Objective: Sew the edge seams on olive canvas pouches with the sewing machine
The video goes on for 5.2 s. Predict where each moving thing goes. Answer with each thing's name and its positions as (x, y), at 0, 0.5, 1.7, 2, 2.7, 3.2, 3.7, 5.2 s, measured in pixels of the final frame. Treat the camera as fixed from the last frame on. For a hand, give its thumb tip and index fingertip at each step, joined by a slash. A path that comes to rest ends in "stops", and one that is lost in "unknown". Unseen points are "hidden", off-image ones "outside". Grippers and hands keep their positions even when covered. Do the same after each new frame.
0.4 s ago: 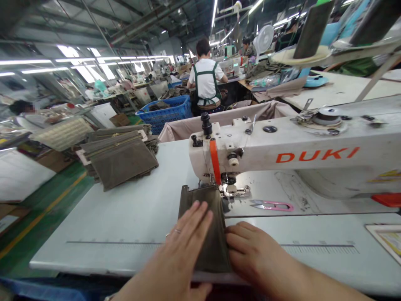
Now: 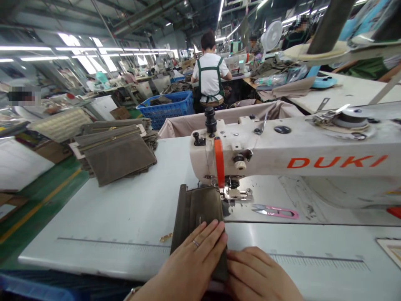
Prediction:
olive canvas pouch: (199, 230) (200, 225) (199, 206) (198, 195) (195, 176) (195, 175) (187, 217) (190, 193)
left hand: (202, 266)/(228, 239) (214, 268)/(226, 260) (215, 239)/(225, 242) (215, 223)/(223, 223) (214, 193)/(219, 194) (213, 191)/(216, 191) (221, 235)/(222, 214) (216, 210)/(222, 202)
right hand: (230, 275)/(225, 280) (238, 279)/(227, 271) (233, 251)/(219, 242) (229, 234)/(219, 229) (229, 209)/(221, 200) (228, 208)/(221, 201) (232, 217)/(220, 211) (234, 212)/(224, 207)

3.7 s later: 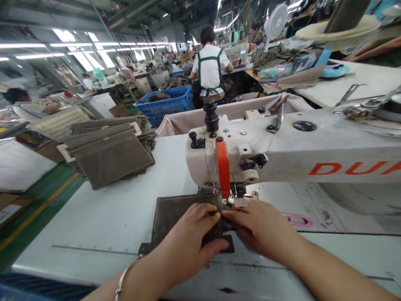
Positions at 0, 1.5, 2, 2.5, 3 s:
olive canvas pouch: (187, 224) (191, 197) (193, 188) (190, 191) (191, 185)
pink thread snips: (293, 220) (293, 220) (309, 225) (333, 228) (333, 228)
left hand: (225, 245)/(225, 221) (218, 216)/(225, 207) (215, 211)/(218, 206) (220, 207)/(223, 210) (219, 199)/(221, 200)
right hand: (237, 223)/(223, 217) (239, 218)/(227, 212) (238, 206)/(245, 214) (232, 212)/(225, 212) (232, 203)/(226, 203)

